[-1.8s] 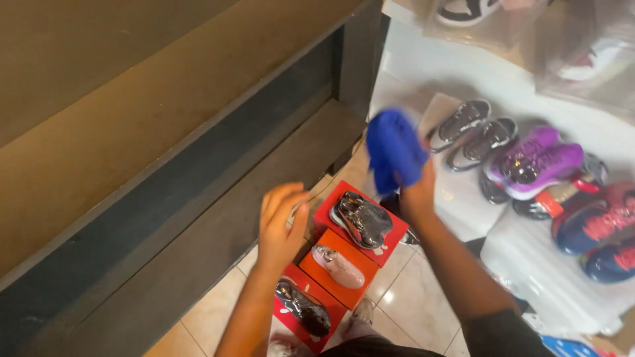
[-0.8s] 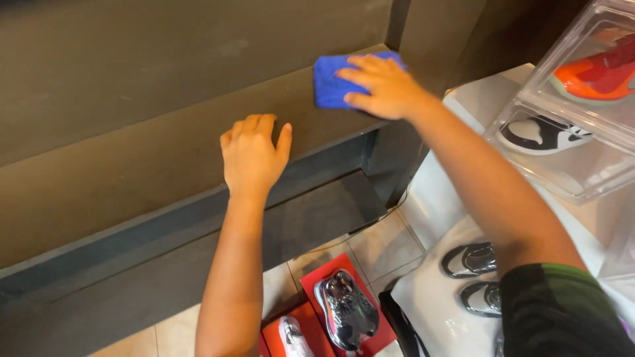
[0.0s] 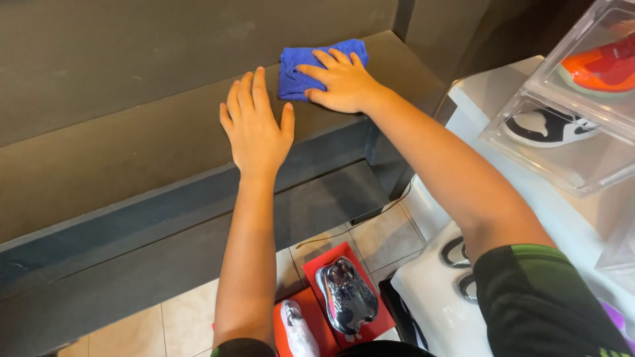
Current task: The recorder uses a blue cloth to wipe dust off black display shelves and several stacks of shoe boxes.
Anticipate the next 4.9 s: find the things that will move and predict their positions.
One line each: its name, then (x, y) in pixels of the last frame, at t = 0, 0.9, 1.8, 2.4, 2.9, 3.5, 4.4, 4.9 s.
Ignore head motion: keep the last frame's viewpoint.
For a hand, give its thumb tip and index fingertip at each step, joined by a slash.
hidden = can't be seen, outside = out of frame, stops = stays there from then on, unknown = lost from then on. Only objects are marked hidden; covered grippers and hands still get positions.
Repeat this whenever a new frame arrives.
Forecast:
blue cloth: (319, 69) (355, 71) (206, 143) (201, 89) (262, 47) (281, 51) (125, 126) (162, 97)
left hand: (287, 106)/(258, 71) (182, 187)/(171, 168) (164, 188)/(167, 169) (106, 144)/(108, 135) (138, 144)/(126, 133) (147, 148)/(135, 131) (153, 165)/(150, 162) (34, 190)/(26, 177)
right hand: (306, 93)/(297, 69) (335, 91)/(339, 76) (204, 183)/(179, 150) (165, 123)/(163, 92) (233, 65)/(239, 39) (254, 73)/(263, 49) (109, 148)/(116, 123) (159, 120)/(156, 100)

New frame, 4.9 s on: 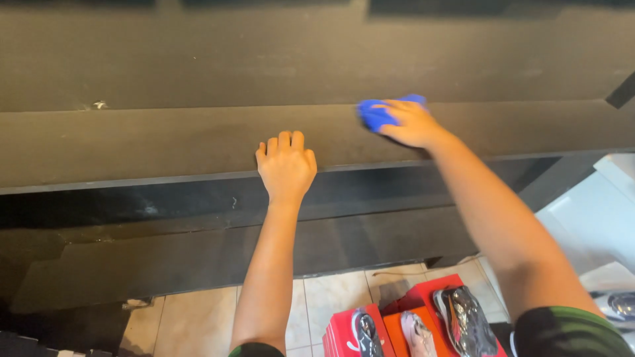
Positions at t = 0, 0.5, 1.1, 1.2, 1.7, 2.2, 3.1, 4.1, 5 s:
blue cloth: (391, 112) (408, 118) (336, 136) (349, 143) (357, 117) (243, 106) (360, 127) (357, 106) (218, 107)
left hand: (298, 152)/(297, 141) (259, 143)/(254, 134) (374, 153)/(365, 133) (385, 155)/(375, 139) (394, 129)/(383, 112) (285, 118)/(281, 101) (397, 140)/(391, 119) (386, 122)/(383, 104) (244, 132)/(251, 110)
right hand: (381, 128)/(383, 113) (391, 135)/(398, 116) (385, 124)/(375, 90) (410, 131)/(401, 110) (412, 126)/(407, 107) (416, 127)/(404, 113) (422, 123)/(412, 109) (459, 122)/(446, 106) (345, 131)/(346, 109)

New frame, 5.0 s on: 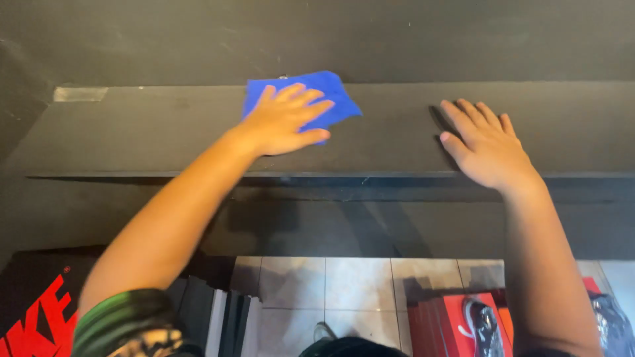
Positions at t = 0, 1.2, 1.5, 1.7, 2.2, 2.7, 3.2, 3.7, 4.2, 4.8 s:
blue cloth: (298, 104) (330, 108) (220, 126) (276, 149) (60, 155) (10, 151) outside outside (72, 165) (51, 157)
left hand: (326, 133)/(331, 105) (404, 143)/(401, 118) (298, 157)/(295, 132) (202, 175)/(203, 147) (101, 175)/(107, 145) (33, 170)/(40, 145) outside/(0, 158) (26, 189)/(33, 164) (92, 177)/(113, 159) (87, 169)/(88, 145)
right hand: (446, 131)/(444, 103) (440, 136)/(435, 110) (468, 144)/(462, 122) unknown

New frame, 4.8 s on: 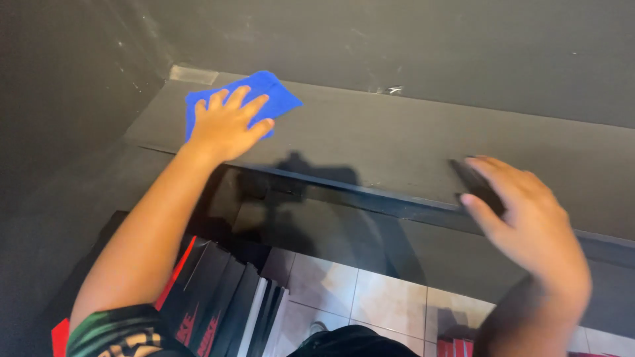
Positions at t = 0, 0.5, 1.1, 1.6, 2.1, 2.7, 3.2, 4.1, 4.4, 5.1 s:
blue cloth: (240, 105) (338, 101) (400, 124) (504, 136) (471, 196) (403, 203) outside outside outside outside
left hand: (269, 122)/(265, 98) (362, 127)/(367, 100) (401, 136)/(415, 142) (502, 181)/(538, 141) (461, 237)/(489, 215) (383, 247)/(416, 219) outside outside outside outside
right hand: (468, 198)/(469, 164) (565, 210)/(574, 175) outside outside outside outside outside outside outside outside

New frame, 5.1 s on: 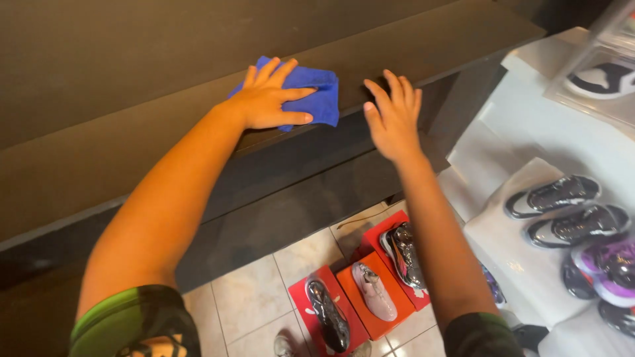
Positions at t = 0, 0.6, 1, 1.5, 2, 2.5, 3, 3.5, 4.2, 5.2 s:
blue cloth: (290, 92) (268, 92) (348, 37) (362, 45) (352, 51) (469, 45) (524, 5) (551, 35) (439, 206) (456, 193)
left hand: (314, 120)/(312, 91) (299, 113)/(286, 88) (381, 51)/(369, 31) (396, 57)/(375, 42) (385, 61)/(360, 45) (508, 55)/(481, 43) (556, 21)/(546, 7) (564, 45)/(572, 40) (434, 202)/(429, 205) (454, 211)/(442, 201)
right hand: (368, 105)/(367, 83) (365, 103)/(373, 74) (370, 97)/(369, 68) (451, 51)/(452, 40) (497, 37)/(496, 18) (500, 33)/(493, 19) outside outside (459, 208)/(454, 195) (470, 200)/(473, 202)

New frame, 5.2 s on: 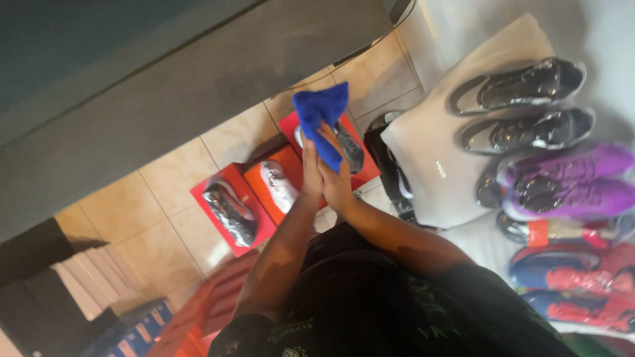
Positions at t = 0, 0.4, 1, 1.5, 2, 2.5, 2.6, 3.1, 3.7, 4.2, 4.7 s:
blue cloth: (320, 117) (349, 34) (306, 36) (302, 47) (225, 75) (272, 86) (211, 108) (193, 112) (87, 172) (229, 138) (95, 178)
left hand: (311, 142)/(305, 126) (252, 139)/(237, 118) (246, 127)/(223, 111) (249, 131)/(229, 115) (240, 129)/(215, 124) (126, 216)/(108, 203) (123, 225)/(108, 207) (80, 252)/(53, 236) (91, 254)/(66, 231) (97, 262)/(89, 234) (124, 246)/(93, 232)
right hand: (331, 129)/(344, 128) (317, 78)/(327, 45) (290, 60)/(285, 33) (288, 70)/(281, 45) (212, 107)/(204, 79) (257, 100)/(262, 79) (200, 128)/(199, 106) (189, 128)/(183, 106) (75, 195)/(60, 174) (217, 147)/(220, 127) (91, 199)/(80, 179)

